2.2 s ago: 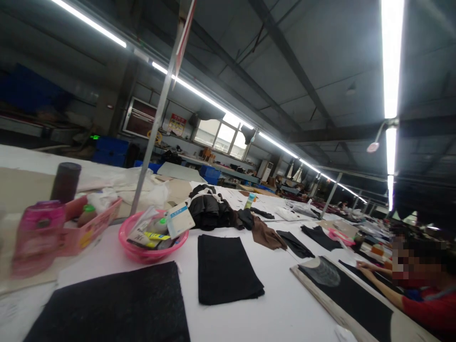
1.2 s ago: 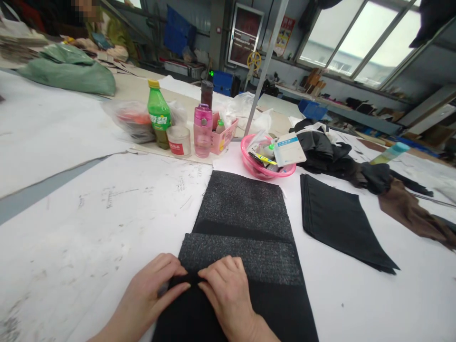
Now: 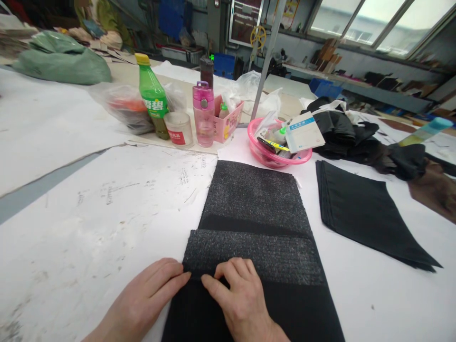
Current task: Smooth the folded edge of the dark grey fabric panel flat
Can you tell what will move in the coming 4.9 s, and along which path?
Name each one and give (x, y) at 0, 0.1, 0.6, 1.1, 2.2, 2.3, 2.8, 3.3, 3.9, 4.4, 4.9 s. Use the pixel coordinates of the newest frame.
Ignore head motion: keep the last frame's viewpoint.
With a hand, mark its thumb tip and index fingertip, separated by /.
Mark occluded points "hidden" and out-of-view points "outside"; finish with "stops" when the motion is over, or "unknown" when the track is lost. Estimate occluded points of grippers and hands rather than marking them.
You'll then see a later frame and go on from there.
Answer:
left hand: (174, 291)/(189, 281) (173, 293)/(189, 280) (172, 294)/(189, 279) (170, 296)/(189, 282) (168, 295)/(189, 279) (168, 296)/(188, 280) (157, 299)/(175, 279) (169, 305)/(183, 279) (190, 306)/(203, 283) (184, 306)/(201, 280) (181, 300)/(206, 283)
right hand: (213, 281)/(204, 277) (213, 281)/(203, 276) (216, 279)/(200, 274) (215, 278)/(198, 274) (213, 278)/(197, 273) (213, 279)/(196, 274) (212, 280)/(197, 275) (211, 280)/(199, 276) (218, 282)/(213, 280) (222, 283)/(215, 278) (221, 282)/(217, 278)

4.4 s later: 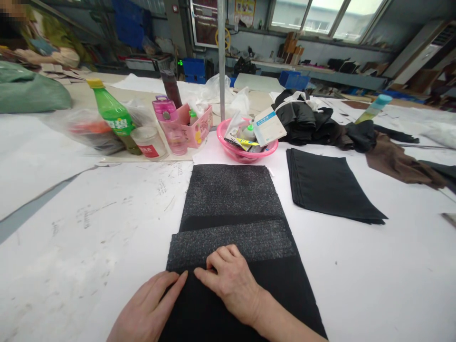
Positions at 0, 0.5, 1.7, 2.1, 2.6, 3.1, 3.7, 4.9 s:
left hand: (171, 303)/(186, 278) (165, 298)/(189, 279) (175, 287)/(199, 272) (177, 287)/(205, 271) (178, 289)/(207, 271) (185, 285)/(211, 272) (187, 285)/(215, 270) (207, 285)/(229, 269)
right hand: (203, 275)/(196, 272) (202, 274)/(198, 272) (220, 271)/(214, 269) (225, 268)/(219, 266) (230, 268)/(222, 267) (230, 268)/(223, 268) (241, 267)/(234, 266) (254, 263)/(248, 263)

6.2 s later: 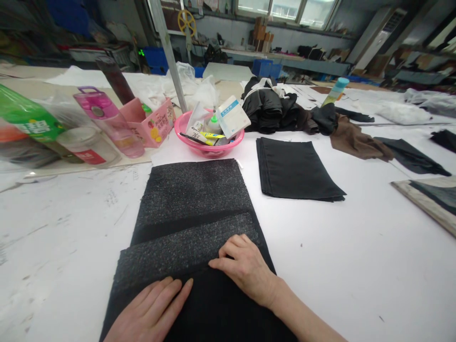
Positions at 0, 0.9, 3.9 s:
left hand: (162, 310)/(189, 288) (162, 322)/(188, 295) (154, 315)/(186, 285)
right hand: (216, 264)/(211, 265) (206, 262)/(209, 269) (209, 269)/(199, 272)

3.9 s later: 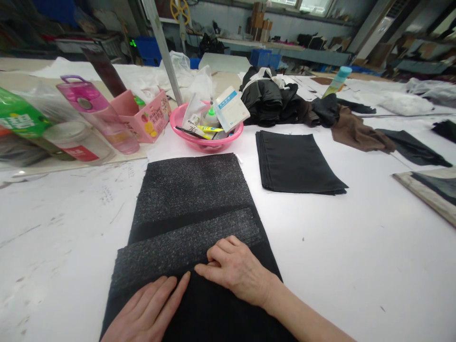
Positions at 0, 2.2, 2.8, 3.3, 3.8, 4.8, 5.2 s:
dark grey fabric panel with speckled band: (191, 264) (193, 259) (191, 258) (192, 258) (191, 256) (193, 254) (193, 253)
right hand: (209, 266)/(199, 269) (227, 257)/(220, 258) (227, 259)/(224, 259) (236, 254)/(229, 254) (237, 253)/(229, 254) (245, 250)/(238, 249) (251, 248)/(243, 246)

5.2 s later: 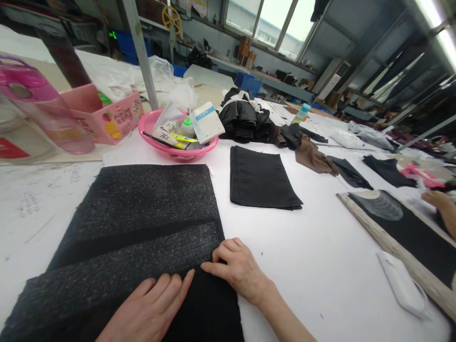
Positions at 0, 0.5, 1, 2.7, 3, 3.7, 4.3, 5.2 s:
dark grey fabric panel with speckled band: (140, 279) (142, 276) (141, 273) (150, 264) stops
left hand: (162, 303)/(189, 278) (168, 298)/(194, 277) (171, 289)/(201, 272) unknown
right hand: (209, 269)/(201, 267) (215, 265)/(205, 264) (221, 263)/(213, 261) (226, 260)/(223, 255) (226, 260)/(224, 259) (229, 263)/(224, 260) (234, 259)/(226, 257) (229, 262)/(224, 259)

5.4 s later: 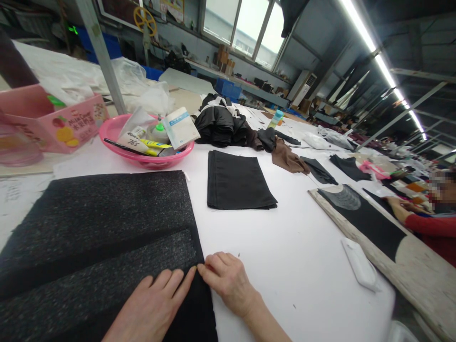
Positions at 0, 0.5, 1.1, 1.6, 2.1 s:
dark grey fabric panel with speckled band: (107, 290) (94, 315) (86, 326) (78, 326) outside
left hand: (160, 293)/(192, 273) (176, 293)/(193, 273) unknown
right hand: (205, 272)/(199, 269) (206, 283)/(196, 269) (208, 281)/(196, 268) (208, 269)/(199, 269) (187, 283)/(187, 288)

